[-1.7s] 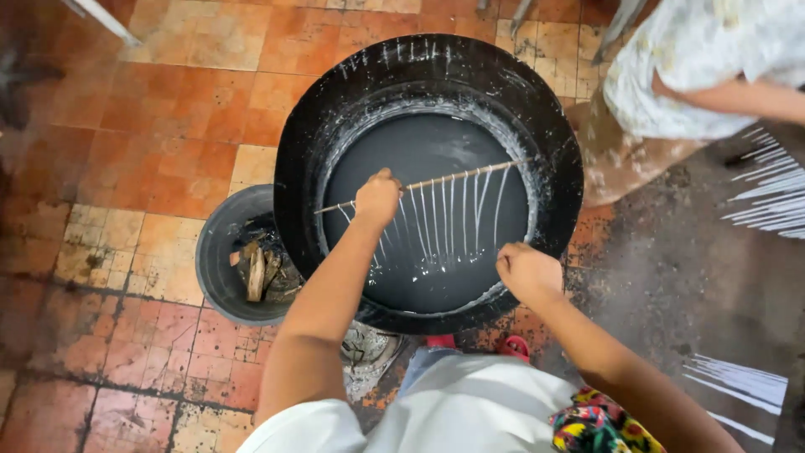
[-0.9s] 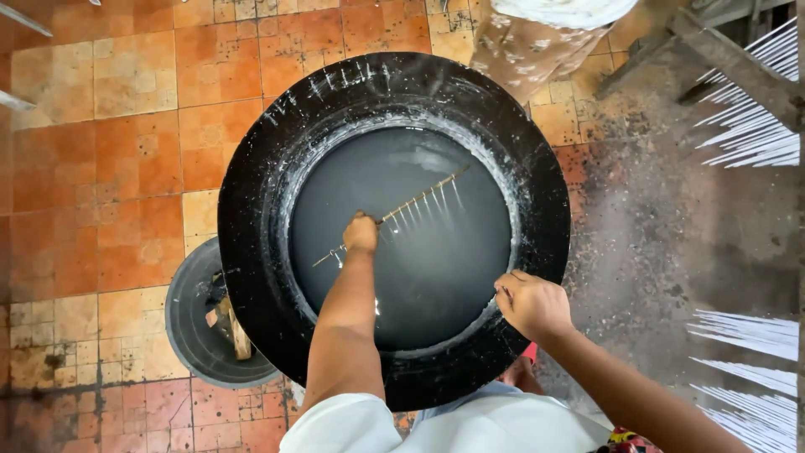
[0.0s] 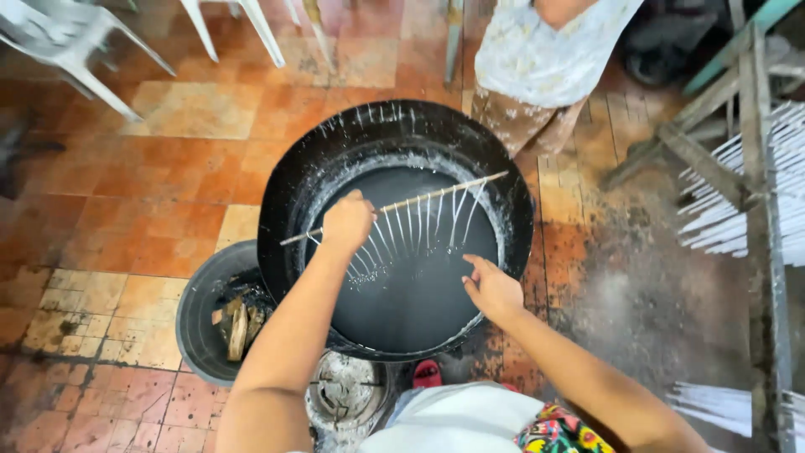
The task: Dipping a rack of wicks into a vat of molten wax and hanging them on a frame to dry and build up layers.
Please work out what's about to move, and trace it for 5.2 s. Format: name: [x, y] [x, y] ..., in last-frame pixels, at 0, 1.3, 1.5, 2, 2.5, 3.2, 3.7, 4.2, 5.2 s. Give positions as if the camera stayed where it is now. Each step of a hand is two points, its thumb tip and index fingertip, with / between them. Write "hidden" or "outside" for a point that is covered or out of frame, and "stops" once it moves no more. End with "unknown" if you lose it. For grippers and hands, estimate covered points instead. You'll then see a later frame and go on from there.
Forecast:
wooden rod with hanging white wicks: [400, 210] [391, 106] [383, 108] [349, 109] [374, 186] [399, 245] [402, 253] [402, 250] [383, 160]
left hand: [371, 219]/[369, 216] [314, 119]/[301, 120] [262, 136]/[290, 132] [235, 127]/[248, 132] [319, 195]/[296, 205] [378, 253]/[374, 250] [386, 262]/[383, 264] [380, 256]/[378, 257] [308, 152]/[307, 153]
right hand: [465, 280]/[465, 259] [473, 237]/[482, 180] [470, 247]/[477, 192] [467, 267]/[471, 241] [467, 287]/[464, 295] [463, 310]/[469, 316] [466, 305]/[474, 316] [463, 298]/[459, 287] [518, 128]/[503, 98]

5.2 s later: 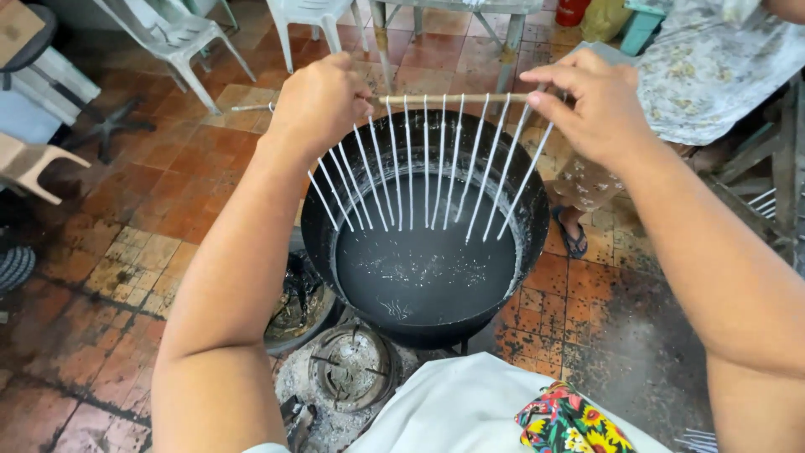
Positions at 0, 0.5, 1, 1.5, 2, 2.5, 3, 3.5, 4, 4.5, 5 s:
wooden rod with hanging white wicks: [421, 116] [403, 107] [401, 106] [404, 98] [439, 112] [536, 148] [763, 312] outside outside outside outside
left hand: [365, 103]/[364, 105] [355, 90]/[355, 95] [355, 91]/[351, 83] [358, 105]/[345, 61] [219, 81]/[224, 66] [321, 68]/[332, 54] [455, 148]/[468, 138] [783, 372]/[786, 363] outside outside outside
right hand: [532, 98]/[524, 76] [545, 83]/[543, 80] [530, 90]/[531, 74] [540, 81]/[546, 76] [584, 101]/[590, 93] [729, 177]/[743, 163] outside outside unknown

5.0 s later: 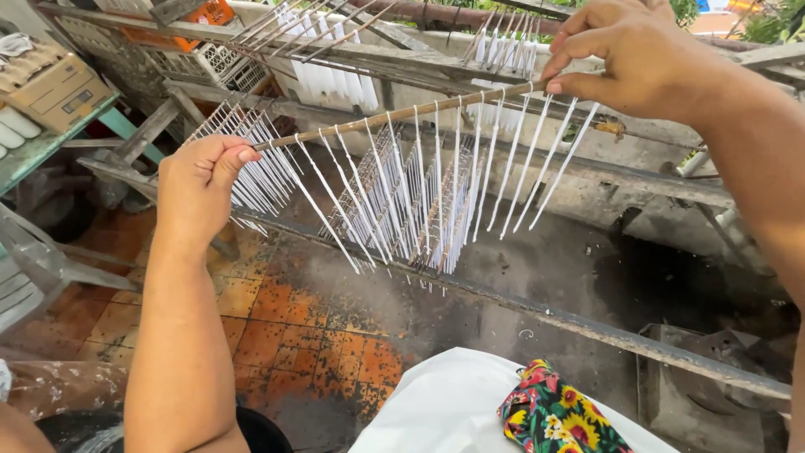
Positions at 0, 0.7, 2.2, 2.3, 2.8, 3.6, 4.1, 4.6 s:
wooden rod with hanging white wicks: [421, 123] [418, 132] [560, 124] [562, 137] [545, 200] [511, 210] [500, 212] [502, 214]
left hand: [247, 148]/[256, 155] [250, 148]/[257, 158] [455, 167]/[470, 157] [463, 188]/[469, 177] [482, 270]/[482, 262] [486, 299]/[484, 293] stops
right hand: [556, 89]/[547, 81] [534, 102]/[531, 93] [638, 86]/[630, 77] [632, 103]/[619, 92] [567, 179]/[565, 174] [516, 197]/[512, 193] [506, 202]/[505, 197] [507, 200]/[503, 196]

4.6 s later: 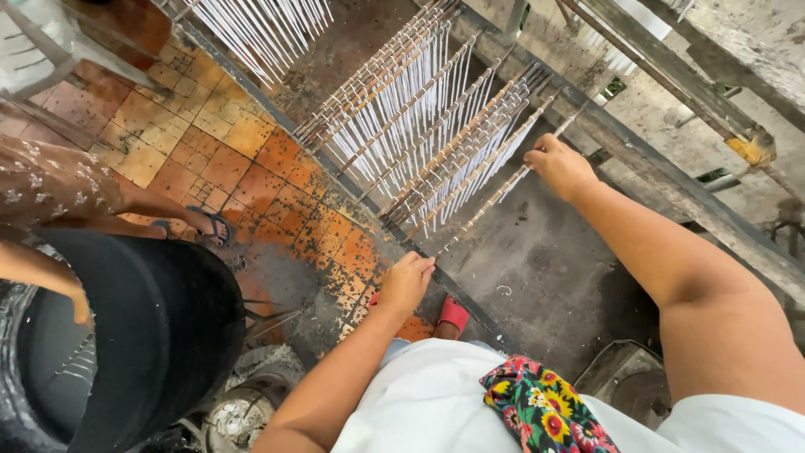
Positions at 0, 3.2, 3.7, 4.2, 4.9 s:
right hand: [529, 167]/[528, 160] [488, 300]/[506, 272] [486, 305]/[502, 277] [486, 291]/[499, 263] [509, 293]/[518, 270]

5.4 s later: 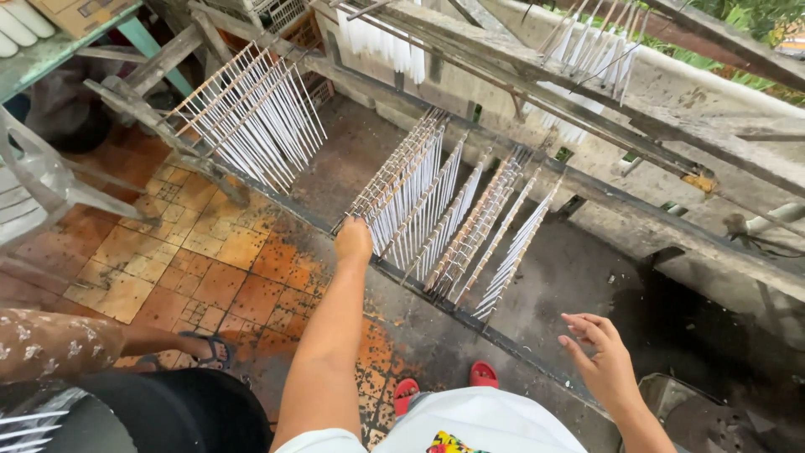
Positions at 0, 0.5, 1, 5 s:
wooden rod with hanging white wicks: [390, 166] [400, 116] [289, 57] hidden
left hand: [358, 233]/[360, 230] [334, 177]/[328, 182] [146, 142]/[142, 150] unknown
right hand: [565, 339]/[563, 317] [550, 303]/[549, 282] [494, 252]/[489, 258] outside

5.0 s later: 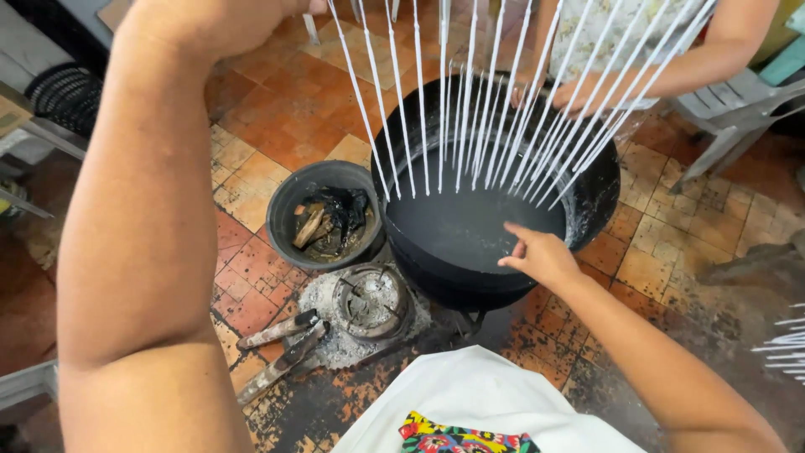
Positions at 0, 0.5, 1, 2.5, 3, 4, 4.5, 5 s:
wooden rod with hanging white wicks: hidden [501, 33] [491, 25] [589, 51] [534, 52] [481, 187] [473, 195] [474, 201]
right hand: [503, 265]/[502, 231] [662, 22]/outside outside/[632, 1] outside [727, 166]/[738, 154] [552, 242]/[551, 234] stops

